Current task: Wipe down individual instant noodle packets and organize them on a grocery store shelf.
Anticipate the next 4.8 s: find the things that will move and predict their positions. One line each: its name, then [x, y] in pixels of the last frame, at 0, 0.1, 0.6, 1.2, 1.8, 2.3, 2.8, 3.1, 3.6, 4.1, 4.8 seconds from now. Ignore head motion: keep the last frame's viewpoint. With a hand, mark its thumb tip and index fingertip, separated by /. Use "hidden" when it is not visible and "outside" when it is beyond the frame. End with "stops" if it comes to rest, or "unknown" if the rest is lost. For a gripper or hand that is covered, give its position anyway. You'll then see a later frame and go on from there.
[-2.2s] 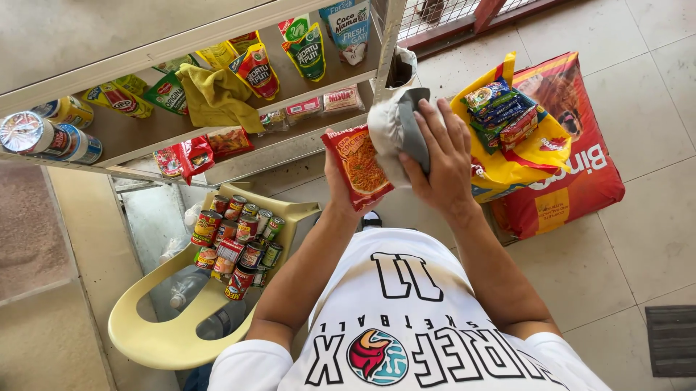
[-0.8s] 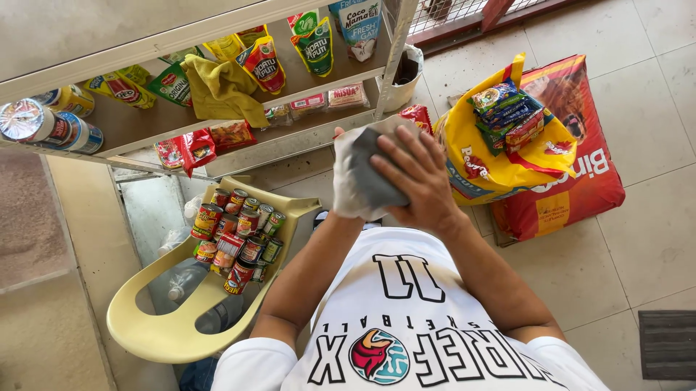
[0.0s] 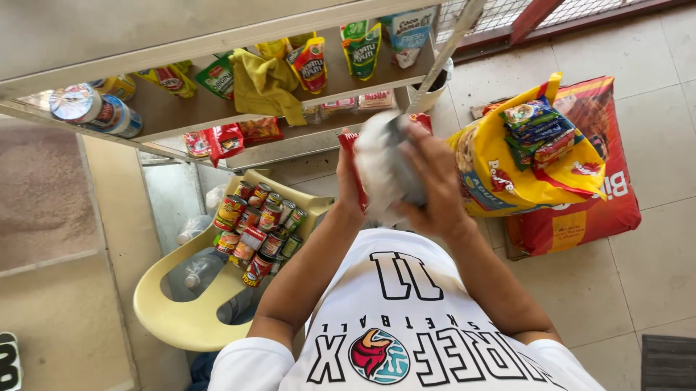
red instant noodle packet: [353, 161] [409, 123] [377, 122] [308, 170] [318, 166] [291, 166] [360, 133] [316, 166] [313, 168] [302, 165] [288, 148]
gray and white wiping cloth: [388, 163] [355, 168] [317, 160] [331, 153] [343, 142] [324, 149] [289, 171] [345, 145] [338, 150] [325, 149] [311, 167]
left hand: [334, 139]/[394, 135] [320, 136]/[381, 132] [294, 123]/[338, 126] [275, 136]/[333, 138] [278, 135]/[332, 135] [274, 130]/[314, 130] [281, 133]/[316, 132] [276, 131]/[331, 135] [288, 131]/[335, 138] [281, 125]/[333, 133] [281, 129]/[340, 138]
right hand: [389, 202]/[398, 145] [361, 209]/[364, 147] [322, 196]/[331, 139] [330, 174]/[345, 133] [331, 162]/[348, 123] [313, 178]/[331, 131] [291, 205]/[302, 151] [335, 170]/[353, 126] [329, 178]/[348, 133] [320, 183]/[335, 132] [310, 200]/[320, 149]

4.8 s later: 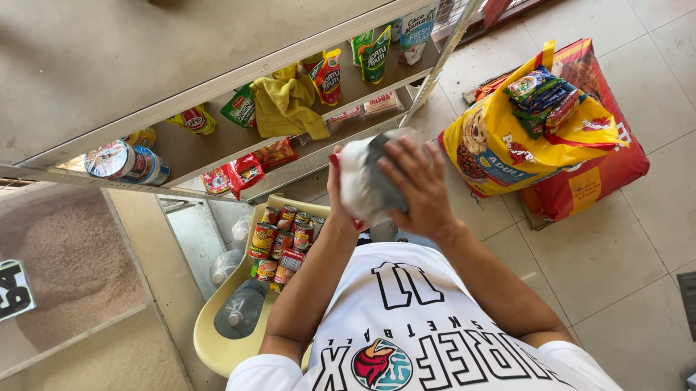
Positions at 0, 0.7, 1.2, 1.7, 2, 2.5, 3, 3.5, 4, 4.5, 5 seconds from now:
red instant noodle packet: [336, 165] [354, 182] [369, 178] [362, 175] [339, 168] [372, 176] [459, 105] [425, 95] [356, 168] [384, 188] [397, 192]
gray and white wiping cloth: [372, 177] [387, 147] [415, 134] [414, 141] [375, 167] [408, 144] [418, 142] [407, 146] [399, 156] [417, 148] [423, 161]
left hand: [327, 148]/[383, 145] [313, 153]/[367, 145] [318, 154]/[373, 146] [308, 152]/[364, 144] [325, 151]/[378, 141] [351, 140]/[405, 137] [367, 126]/[415, 117] [362, 124]/[409, 104] [343, 161]/[377, 136] [339, 178]/[382, 144] [358, 174]/[405, 142]
right hand: [378, 208]/[377, 158] [382, 171]/[388, 127] [408, 152]/[419, 113] [407, 164]/[416, 123] [380, 189]/[387, 143] [410, 173]/[419, 125] [423, 178]/[423, 127] [418, 178]/[406, 128] [414, 181]/[398, 141] [428, 167]/[415, 128] [443, 180]/[422, 146]

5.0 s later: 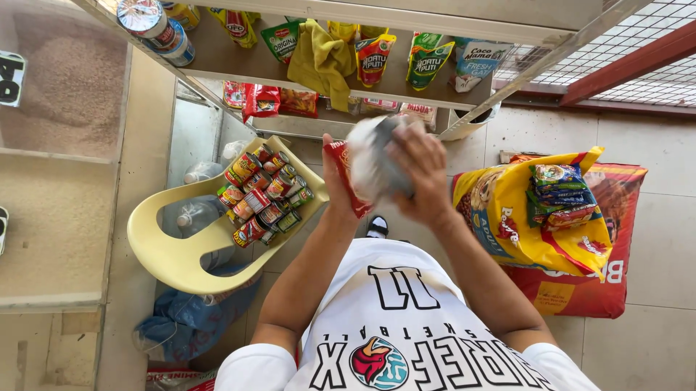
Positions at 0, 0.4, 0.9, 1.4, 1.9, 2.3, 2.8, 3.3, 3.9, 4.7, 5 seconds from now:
red instant noodle packet: [344, 174] [401, 118] [379, 96] [362, 104] [388, 110] [316, 97] [341, 131] [366, 130] [378, 150] [324, 124] [383, 128]
gray and white wiping cloth: [378, 159] [341, 156] [302, 116] [287, 120] [306, 119] [319, 117] [367, 116] [389, 135] [418, 160] [327, 127] [294, 131]
left hand: [319, 135]/[378, 132] [311, 127]/[366, 124] [290, 87]/[349, 97] [301, 97]/[331, 101] [320, 104]/[342, 109] [321, 89]/[347, 101] [337, 100]/[357, 109] [357, 105]/[366, 90] [359, 154]/[362, 124] [337, 114]/[357, 123] [334, 109]/[358, 121]
right hand: [385, 186]/[387, 144] [344, 188]/[349, 139] [296, 150]/[318, 98] [277, 151]/[306, 101] [293, 146]/[322, 104] [309, 147]/[339, 104] [352, 133]/[388, 99] [379, 141]/[378, 125] [430, 156]/[420, 136] [307, 163]/[342, 116] [284, 160]/[297, 117]

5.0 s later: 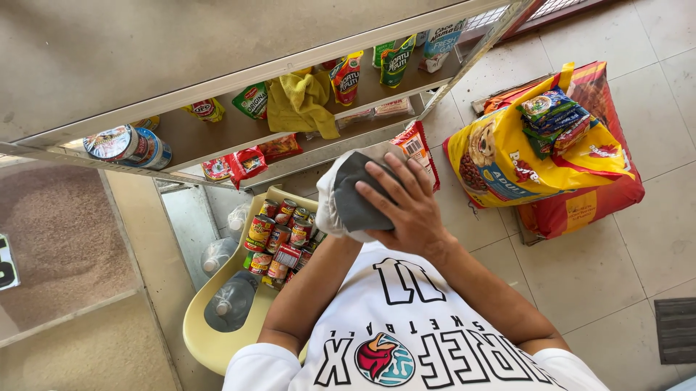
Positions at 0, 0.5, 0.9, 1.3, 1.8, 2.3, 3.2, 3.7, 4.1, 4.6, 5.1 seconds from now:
red instant noodle packet: [414, 150] [359, 187] [375, 182] [355, 190] [425, 123] [458, 121] [441, 146] [453, 154] [443, 162] [378, 180] [423, 106]
gray and white wiping cloth: [356, 194] [389, 169] [419, 143] [384, 169] [390, 170] [405, 158] [499, 94] [512, 105] [474, 120] [410, 139] [384, 154]
left hand: [360, 154]/[388, 155] [347, 150]/[385, 149] [334, 158]/[384, 156] [336, 153]/[382, 152] [348, 137]/[400, 138] [372, 112]/[437, 123] [388, 130]/[447, 109] [398, 138]/[462, 113] [387, 139]/[450, 119] [334, 143]/[395, 131] [341, 125]/[391, 120]
right hand: [358, 224]/[355, 182] [392, 196]/[400, 148] [409, 160]/[422, 120] [387, 191]/[392, 149] [395, 197]/[400, 151] [408, 191]/[406, 139] [501, 115]/[496, 77] [515, 127]/[509, 85] [479, 133]/[482, 97] [418, 161]/[421, 115] [396, 180]/[396, 131]

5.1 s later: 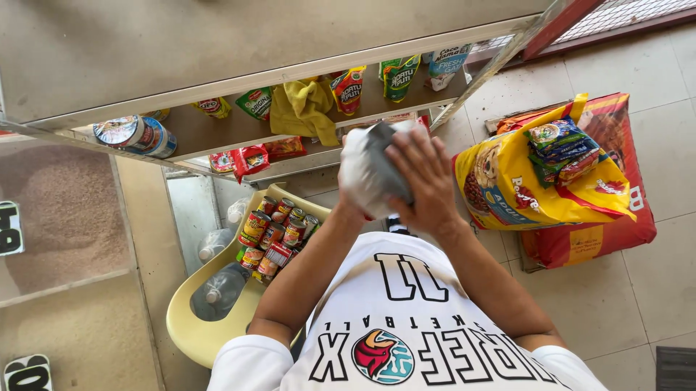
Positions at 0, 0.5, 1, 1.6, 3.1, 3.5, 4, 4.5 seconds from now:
red instant noodle packet: [420, 124] [425, 130] [409, 130] [376, 180] [365, 189] [428, 129] [364, 178] [370, 183]
gray and white wiping cloth: [374, 168] [378, 170] [369, 175] [405, 148] [390, 152] [366, 176] [394, 151] [397, 143]
left hand: [337, 136]/[387, 134] [345, 146]/[400, 147] [358, 164]/[379, 135] [339, 142]/[402, 142] [347, 149]/[386, 146] [339, 138]/[402, 134] [339, 139]/[403, 133] [331, 141]/[395, 130]
right hand: [383, 195]/[388, 148] [381, 194]/[387, 152] [372, 201]/[376, 155] [407, 172]/[415, 129] [401, 181]/[406, 129] [375, 213]/[374, 162] [398, 178]/[404, 129] [408, 171]/[409, 127]

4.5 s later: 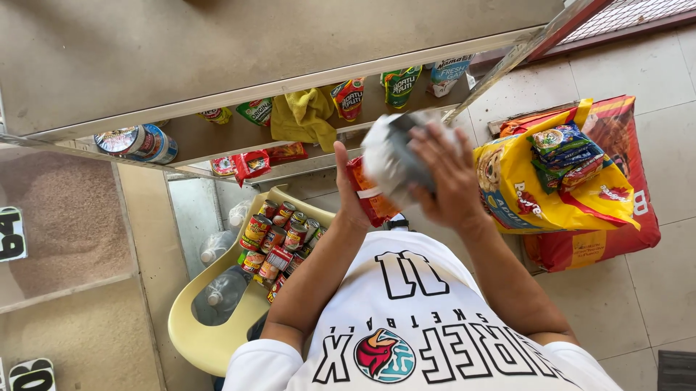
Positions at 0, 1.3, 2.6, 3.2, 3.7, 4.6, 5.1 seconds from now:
red instant noodle packet: [371, 193] [374, 181] [399, 117] [399, 141] [385, 151] [395, 117] [391, 144]
gray and white wiping cloth: [398, 156] [402, 150] [386, 171] [357, 202] [456, 122] [378, 173] [370, 211]
left hand: [331, 150]/[396, 141] [334, 137]/[396, 136] [332, 137]/[395, 122] [323, 133]/[389, 127] [324, 129]/[389, 122] [320, 141]/[376, 129] [326, 145]/[379, 134]
right hand: [409, 185]/[410, 140] [411, 176]/[417, 134] [402, 203]/[395, 161] [370, 236]/[357, 195] [447, 155]/[463, 119] [388, 196]/[380, 170] [382, 241]/[369, 202]

